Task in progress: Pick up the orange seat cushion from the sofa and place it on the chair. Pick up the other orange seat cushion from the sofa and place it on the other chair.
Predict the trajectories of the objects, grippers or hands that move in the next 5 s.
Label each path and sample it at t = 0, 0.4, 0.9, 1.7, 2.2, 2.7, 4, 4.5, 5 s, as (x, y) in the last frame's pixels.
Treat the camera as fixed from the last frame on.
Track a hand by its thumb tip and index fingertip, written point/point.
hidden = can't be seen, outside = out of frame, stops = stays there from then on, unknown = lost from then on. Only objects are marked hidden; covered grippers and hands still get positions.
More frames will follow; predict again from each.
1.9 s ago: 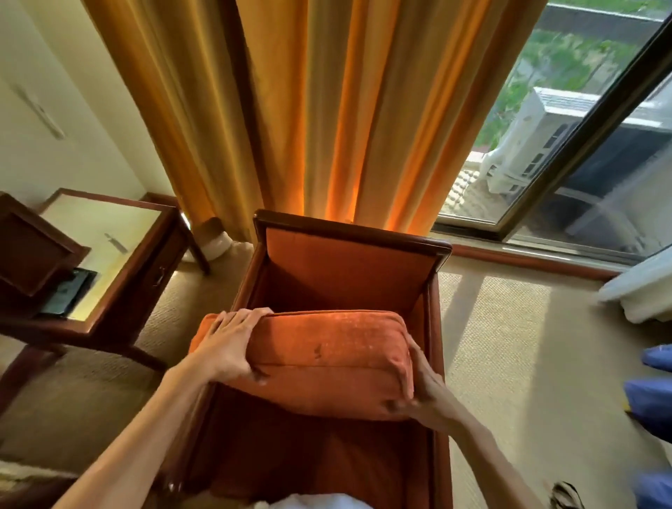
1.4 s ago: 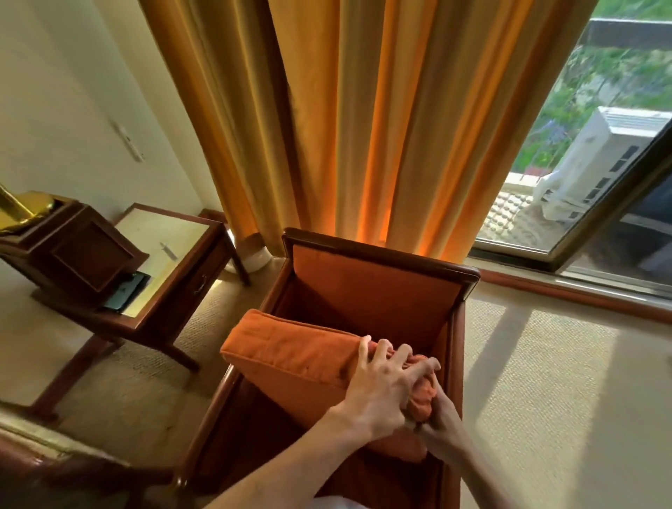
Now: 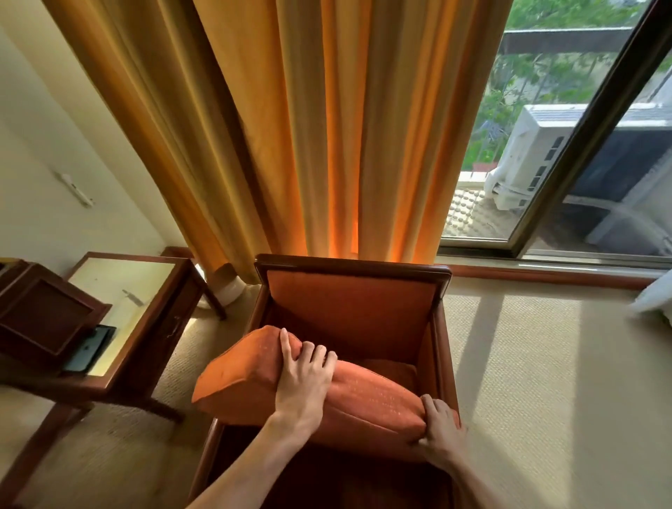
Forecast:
orange cushion: (326, 399) (330, 339) (332, 276) (339, 296) (327, 306) (299, 325) hidden hidden hidden
left hand: (311, 397)/(330, 348) (285, 336)/(280, 281) (304, 275)/(302, 233) (329, 300)/(323, 262) (292, 290)/(281, 264) (122, 386)/(88, 367) unknown
right hand: (407, 447)/(419, 398) (412, 338)/(411, 297) (395, 281)/(402, 251) (351, 305)/(355, 269) (381, 312)/(390, 280) (177, 373)/(216, 327) unknown

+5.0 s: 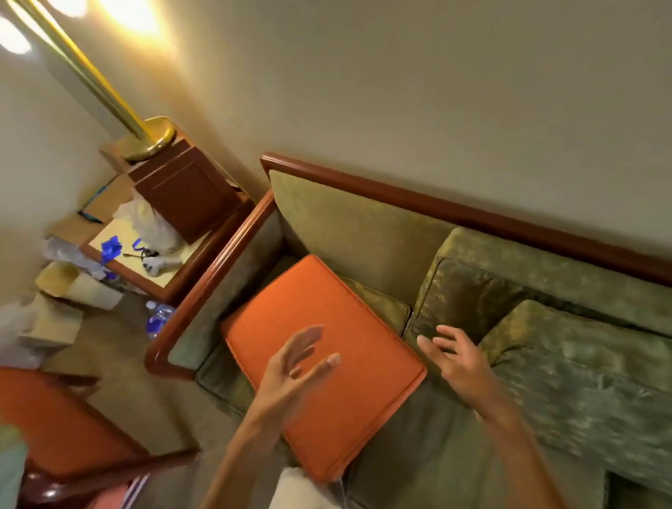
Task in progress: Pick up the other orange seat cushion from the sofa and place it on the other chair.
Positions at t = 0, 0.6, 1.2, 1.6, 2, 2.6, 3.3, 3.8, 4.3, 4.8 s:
orange cushion: (328, 355) (323, 350) (300, 326) (289, 334) (276, 349) (344, 440) (302, 348) (292, 352) (336, 382) (322, 361)
left hand: (337, 362)/(326, 326) (336, 289)/(344, 283) (245, 314)/(245, 309) (246, 331)/(254, 269) (336, 422)/(353, 345) (340, 414)/(368, 310) (256, 333)/(278, 254) (395, 447)/(474, 361) (269, 369)/(310, 292) (279, 362)/(294, 294)
right hand: (417, 339)/(429, 327) (392, 335)/(393, 336) (350, 373)/(345, 358) (368, 401)/(400, 330) (364, 433)/(391, 364) (307, 435)/(374, 325) (378, 434)/(426, 348) (394, 438)/(430, 366) (317, 381)/(343, 307) (348, 398)/(381, 333)

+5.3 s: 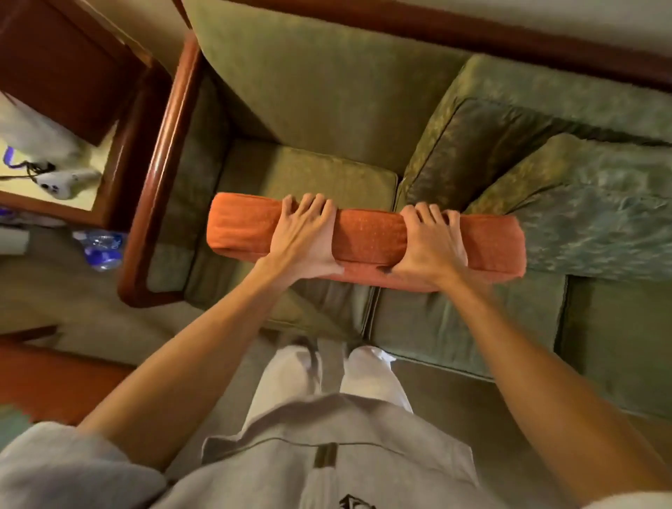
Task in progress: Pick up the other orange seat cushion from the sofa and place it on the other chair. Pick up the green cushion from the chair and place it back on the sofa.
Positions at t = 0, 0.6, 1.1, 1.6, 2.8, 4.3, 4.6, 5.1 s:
orange cushion: (365, 244) (251, 443) hidden hidden outside outside stops
left hand: (341, 275)/(326, 221) (259, 497)/(212, 412) outside unknown
right hand: (378, 275)/(404, 223) (295, 469)/(291, 378) outside unknown

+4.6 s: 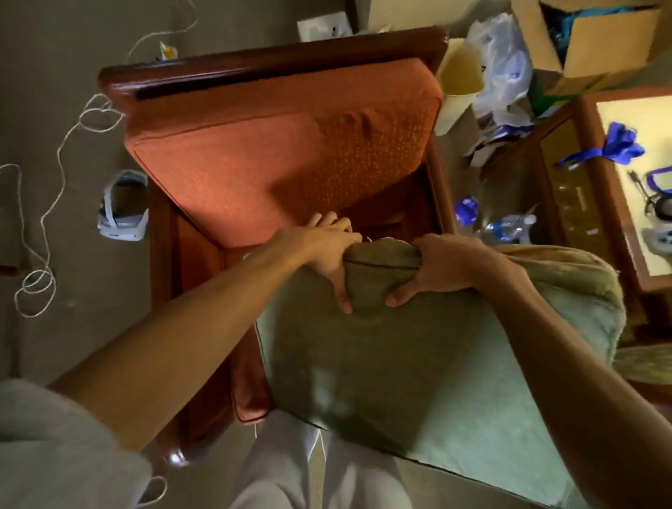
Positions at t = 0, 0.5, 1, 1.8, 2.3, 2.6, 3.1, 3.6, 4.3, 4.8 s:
green patterned cushion with open zipper: (436, 357) (492, 482) outside outside outside outside outside outside outside outside
left hand: (351, 314)/(359, 250) outside/(496, 423) unknown
right hand: (384, 302)/(406, 264) outside unknown

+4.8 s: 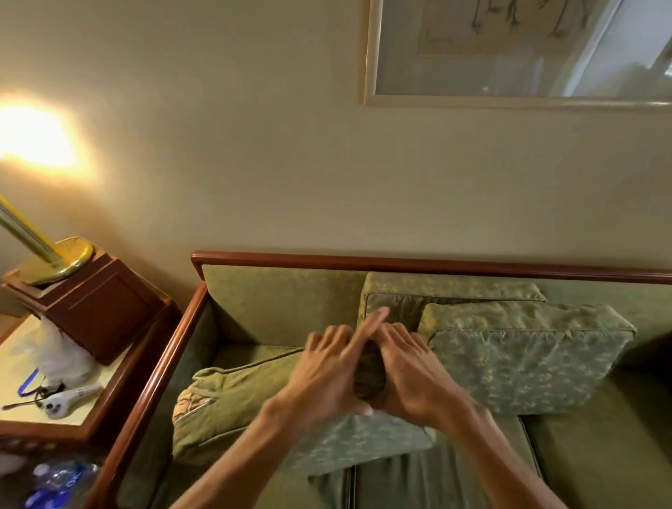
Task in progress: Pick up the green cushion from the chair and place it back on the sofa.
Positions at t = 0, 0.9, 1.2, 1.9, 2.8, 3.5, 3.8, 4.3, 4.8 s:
green patterned cushion with open zipper: (304, 411) (295, 433) (292, 430) (287, 333) (287, 318) (277, 321) stops
left hand: (377, 410)/(372, 303) (227, 447)/(231, 382) (222, 427)/(227, 385) (230, 299)/(233, 271) (249, 297)/(251, 259) (305, 278)/(302, 272) (398, 296)/(378, 267) (608, 335)/(541, 288) (533, 321)/(491, 280)
right hand: (356, 392)/(360, 328) (350, 437)/(343, 380) (338, 408)/(331, 368) (306, 304)/(310, 276) (283, 298)/(282, 261) (335, 289)/(371, 288) (419, 301)/(460, 300) (614, 331)/(645, 321) (567, 313)/(586, 285)

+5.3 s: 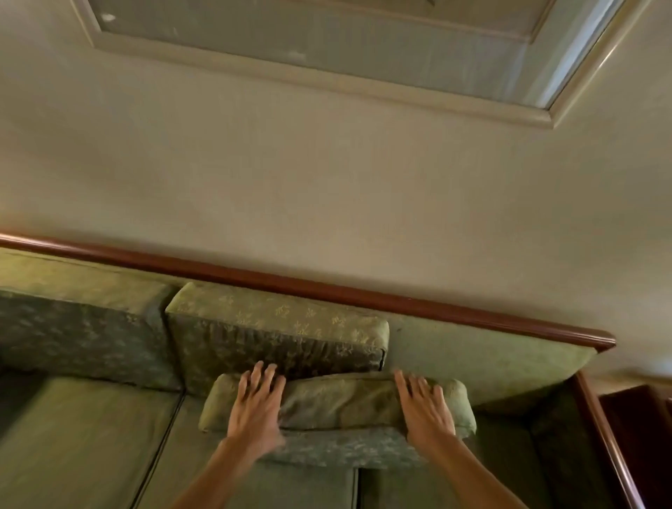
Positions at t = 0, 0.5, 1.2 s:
green patterned cushion: (338, 420) (400, 436) (462, 389)
left hand: (290, 437)/(280, 373) (404, 450)/(386, 378) (454, 386)/(453, 336)
right hand: (405, 427)/(398, 365) (519, 432)/(496, 389) (578, 401)/(563, 359)

